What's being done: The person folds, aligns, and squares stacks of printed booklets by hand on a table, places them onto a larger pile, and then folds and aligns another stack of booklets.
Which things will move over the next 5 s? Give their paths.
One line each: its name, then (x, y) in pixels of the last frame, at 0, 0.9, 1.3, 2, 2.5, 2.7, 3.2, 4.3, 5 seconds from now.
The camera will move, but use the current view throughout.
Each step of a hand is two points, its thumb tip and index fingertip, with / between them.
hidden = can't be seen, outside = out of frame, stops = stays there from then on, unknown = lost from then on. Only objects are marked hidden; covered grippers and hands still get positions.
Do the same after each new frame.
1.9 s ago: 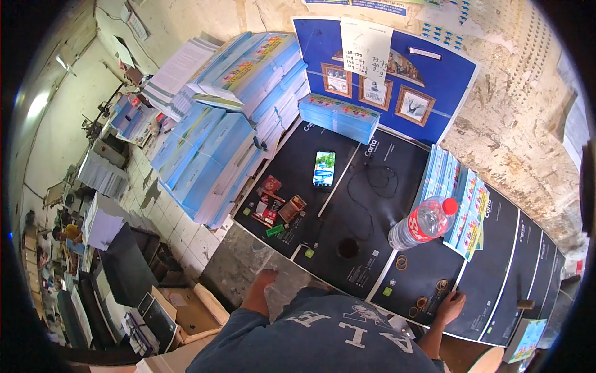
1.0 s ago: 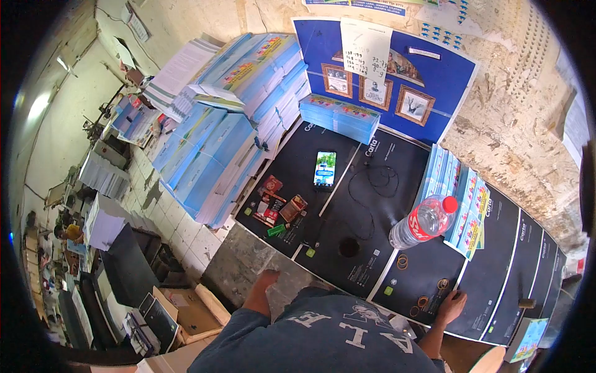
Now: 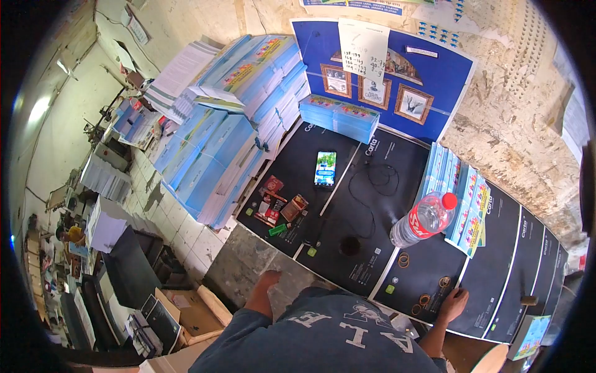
left hand: (278, 282)/(279, 275) (284, 278)/(281, 271) (285, 277)/(280, 277) (294, 294)/(289, 293) (300, 294)/(293, 288) (298, 295)/(293, 295) (279, 320)/(279, 315) (272, 331)/(272, 328) (270, 333)/(272, 333)
right hand: (459, 289)/(460, 292) (458, 289)/(460, 291) (459, 288)/(460, 290) (456, 289)/(458, 290) (457, 290)/(459, 291) (456, 291)/(459, 291) (477, 289)/(478, 282) unknown

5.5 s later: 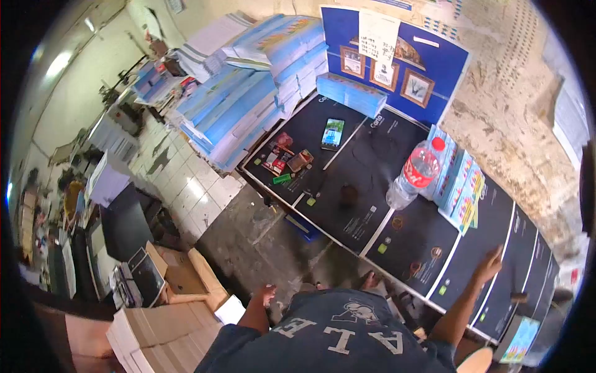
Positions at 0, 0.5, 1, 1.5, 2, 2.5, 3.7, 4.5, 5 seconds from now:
left hand: (277, 289)/(278, 290) (315, 264)/(308, 262) (328, 259)/(317, 257) (314, 255)/(304, 255) (315, 251)/(305, 250) (308, 262)/(303, 268) (317, 259)/(307, 262) stops
right hand: (499, 248)/(489, 255) (478, 256)/(473, 266) (479, 258)/(474, 266) (474, 257)/(473, 266) (474, 256)/(477, 256) (476, 257)/(475, 264) stops

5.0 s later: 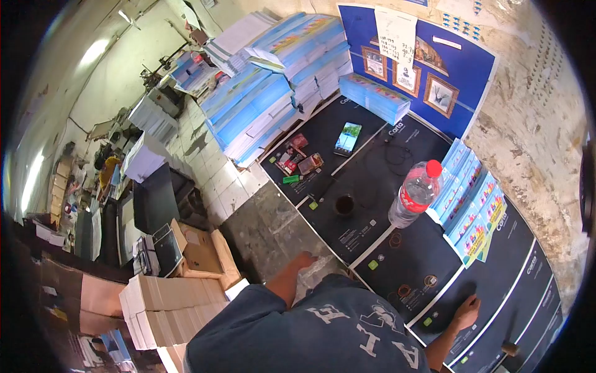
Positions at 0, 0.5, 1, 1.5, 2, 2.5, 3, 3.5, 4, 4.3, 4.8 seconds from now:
left hand: (319, 259)/(311, 259) (318, 261)/(309, 260) (319, 262)/(310, 261) (321, 261)/(313, 261) (318, 285)/(320, 280) (293, 244)/(291, 239) (270, 162)/(272, 162) (284, 148)/(271, 143) (255, 171)/(248, 170) (228, 167)/(222, 165) (235, 167)/(233, 166)
right hand: (475, 294)/(474, 299) (475, 295)/(474, 300) (474, 295)/(473, 300) (474, 295)/(473, 301) (471, 295)/(474, 298) (473, 294)/(476, 299) (449, 309)/(461, 314) (437, 310)/(450, 315) (435, 304)/(448, 310) (434, 297)/(445, 303) (433, 308)/(444, 313)

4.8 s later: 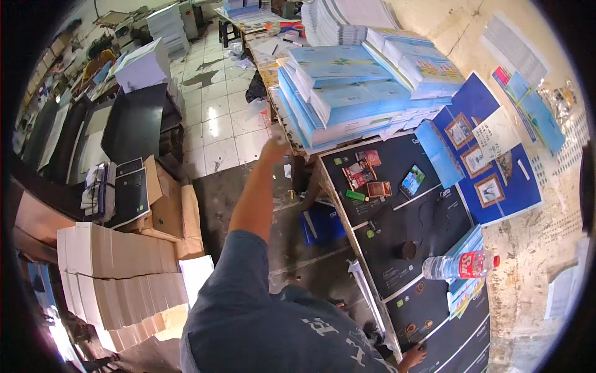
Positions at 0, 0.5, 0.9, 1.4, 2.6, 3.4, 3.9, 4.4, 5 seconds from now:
left hand: (289, 144)/(279, 139) (300, 190)/(296, 180) (368, 177)/(359, 160) (353, 185)/(342, 173) (451, 360)/(516, 346) (404, 362)/(457, 343) (280, 210)/(267, 194) (282, 269)/(281, 261) (283, 264)/(287, 260)

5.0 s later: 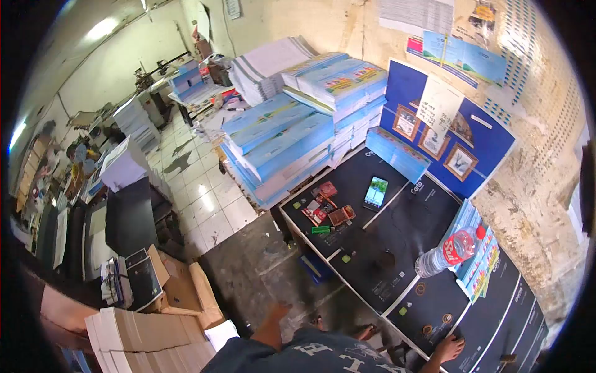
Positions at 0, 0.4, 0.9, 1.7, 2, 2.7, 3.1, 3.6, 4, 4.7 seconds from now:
left hand: (288, 308)/(291, 304) (290, 304)/(285, 300) (290, 306)/(288, 301) (293, 307)/(284, 304) (294, 307)/(285, 303) (294, 306)/(287, 303) (289, 312)/(293, 308) (294, 306)/(297, 303) (317, 327)/(313, 326) (472, 229)/(448, 220)
right hand: (456, 337)/(463, 339) (454, 334)/(461, 339) (456, 338)/(462, 339) (455, 338)/(463, 338) (456, 338)/(463, 338) (455, 338)/(462, 340) (455, 339)/(462, 341) (455, 338)/(462, 340) (458, 338)/(466, 340) (491, 274)/(498, 270)

